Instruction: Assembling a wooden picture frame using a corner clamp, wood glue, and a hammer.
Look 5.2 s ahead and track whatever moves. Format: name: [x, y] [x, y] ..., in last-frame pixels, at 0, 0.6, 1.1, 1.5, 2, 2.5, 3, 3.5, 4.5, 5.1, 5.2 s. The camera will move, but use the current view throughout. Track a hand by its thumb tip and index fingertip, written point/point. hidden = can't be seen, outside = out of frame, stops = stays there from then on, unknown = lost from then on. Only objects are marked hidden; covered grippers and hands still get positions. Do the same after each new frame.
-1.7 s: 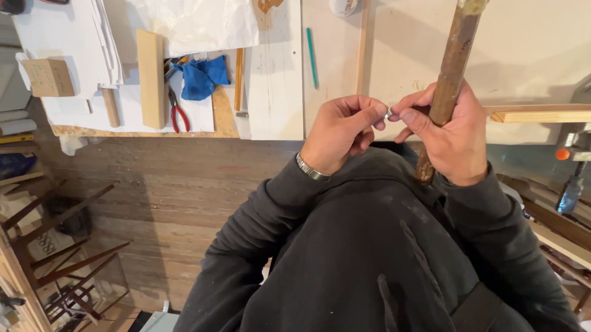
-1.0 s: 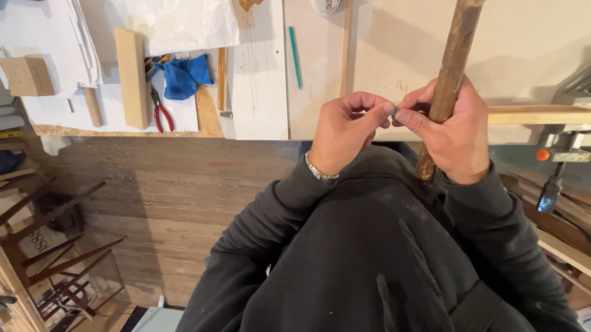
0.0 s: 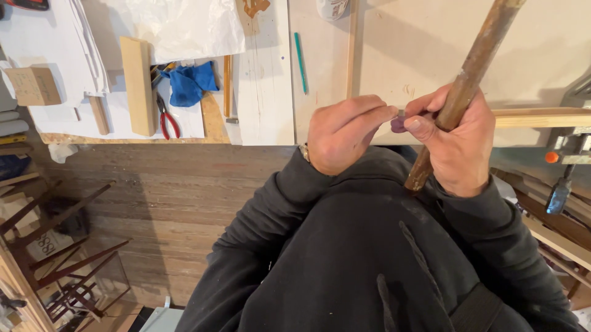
wooden-handled hammer: [475, 66] [493, 69] [497, 69] [485, 68] [472, 77] [467, 79] [483, 78] [553, 102] outside outside outside
small metal nail: [400, 113] [396, 115] [400, 116] [399, 114] [397, 119] [397, 121] [436, 128] [476, 136] outside hidden hidden
left hand: [379, 116]/[391, 108] [390, 123]/[387, 117] [388, 115]/[392, 107] [385, 122]/[391, 112] [384, 120]/[389, 112] [387, 120]/[389, 111] [426, 136]/[435, 126] [462, 139]/[472, 131] outside outside outside
right hand: [411, 118]/[438, 110] [405, 114]/[436, 114] [410, 114]/[441, 112] [414, 117]/[438, 113] [409, 117]/[436, 113] [409, 117]/[432, 112] [429, 117]/[449, 109] [496, 137]/[512, 131] outside outside outside

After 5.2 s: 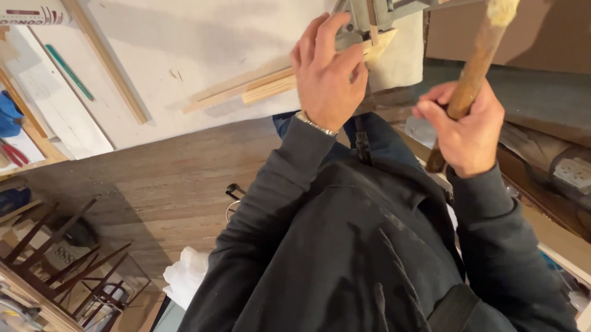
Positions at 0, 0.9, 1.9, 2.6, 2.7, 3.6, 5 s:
wooden-handled hammer: [474, 72] [455, 119] [486, 98] [432, 106] [425, 99] [409, 90] [415, 99]
left hand: [358, 58]/[360, 54] [369, 46]/[373, 40] [367, 46]/[369, 43] [368, 37]/[372, 29] [370, 38]/[371, 30] [370, 35]/[371, 24] [321, 78]/[308, 52]
right hand: [425, 102]/[447, 103] [431, 150]/[439, 148] [452, 146]/[461, 135] [429, 173]/[451, 141] [422, 166]/[443, 134] [408, 156]/[423, 126] [414, 166]/[432, 137]

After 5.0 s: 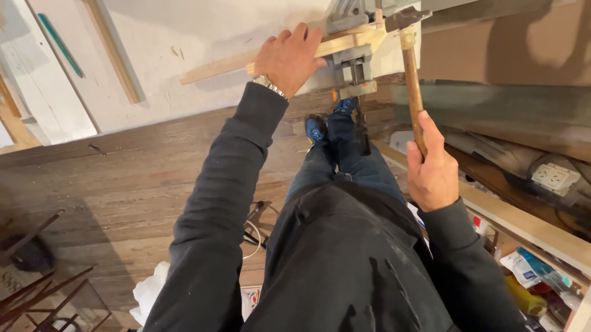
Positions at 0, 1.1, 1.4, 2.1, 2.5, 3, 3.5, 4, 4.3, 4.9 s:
wooden-handled hammer: [412, 78] [408, 65] [416, 69] [409, 69] [415, 68] [417, 69] [430, 61] [418, 69] [441, 64] [426, 76]
right hand: [412, 145]/[428, 114] [406, 130]/[420, 98] [416, 137]/[433, 105] [410, 132]/[425, 98] [414, 135]/[430, 103] [412, 138]/[429, 109] [417, 137]/[439, 109] [412, 135]/[428, 108] [425, 138]/[447, 110] [413, 138]/[432, 114]

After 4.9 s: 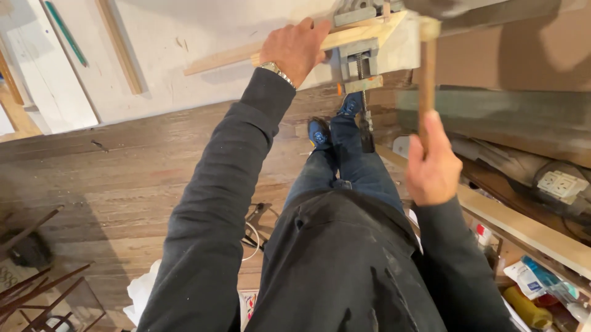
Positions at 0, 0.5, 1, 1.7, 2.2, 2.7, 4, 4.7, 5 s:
wooden-handled hammer: [428, 74] [417, 69] [405, 68] [438, 57] [461, 65] [454, 64] [443, 58] [488, 62] [494, 62]
right hand: [414, 136]/[433, 112] [410, 132]/[429, 105] [407, 127]/[426, 101] [419, 134]/[443, 106] [428, 142]/[457, 118] [422, 142]/[451, 118] [423, 134]/[450, 105] [446, 141]/[480, 117] [452, 138]/[486, 115]

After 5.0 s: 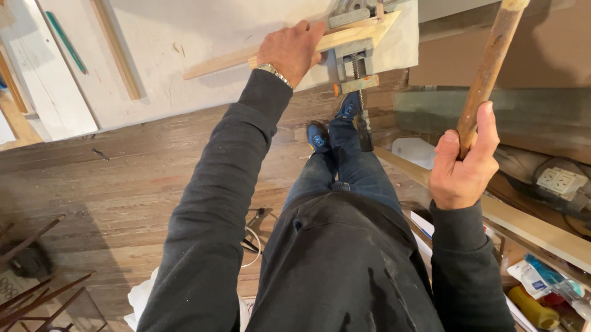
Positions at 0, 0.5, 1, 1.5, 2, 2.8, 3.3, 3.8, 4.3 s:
wooden-handled hammer: [493, 57] [501, 58] [436, 125] [399, 134] [400, 135] [396, 135] [386, 139] [380, 147] [380, 148]
left hand: [320, 56]/[314, 32] [319, 56]/[313, 34] [323, 58]/[320, 27] [337, 60]/[337, 25] [341, 58]/[339, 27] [344, 58]/[341, 23] [335, 53]/[332, 23] [321, 53]/[326, 17] [316, 56]/[316, 24]
right hand: [454, 135]/[487, 111] [458, 135]/[497, 110] [418, 154]/[417, 151] [388, 158]/[385, 158] [389, 159]/[386, 160] [385, 159]/[382, 158] [377, 162]/[375, 162] [374, 169]/[373, 171] [374, 169]/[373, 172]

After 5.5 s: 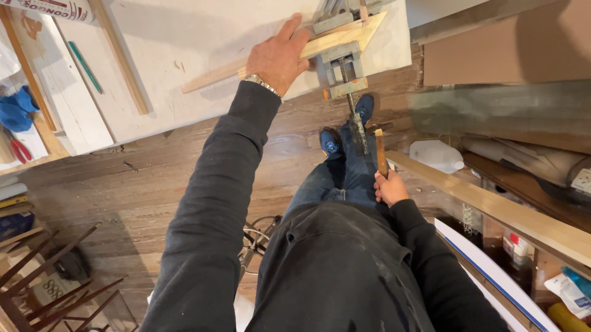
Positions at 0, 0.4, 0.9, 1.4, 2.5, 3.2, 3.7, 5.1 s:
wooden-handled hammer: [380, 152] [381, 152] [381, 151] [381, 152] [382, 152] [382, 152] [383, 149] [70, 115]
left hand: [305, 66]/[302, 39] [305, 66]/[301, 38] [305, 66]/[301, 38] [306, 66]/[302, 39] [307, 65]/[301, 38] [308, 66]/[304, 38] [310, 66]/[307, 39] [83, 124]/[73, 121]
right hand: [376, 172]/[377, 176] [377, 173]/[376, 176] [377, 173]/[377, 176] [377, 173]/[376, 175] [377, 173]/[377, 176] [377, 173]/[377, 176] [379, 168]/[379, 173] [191, 157]/[199, 145]

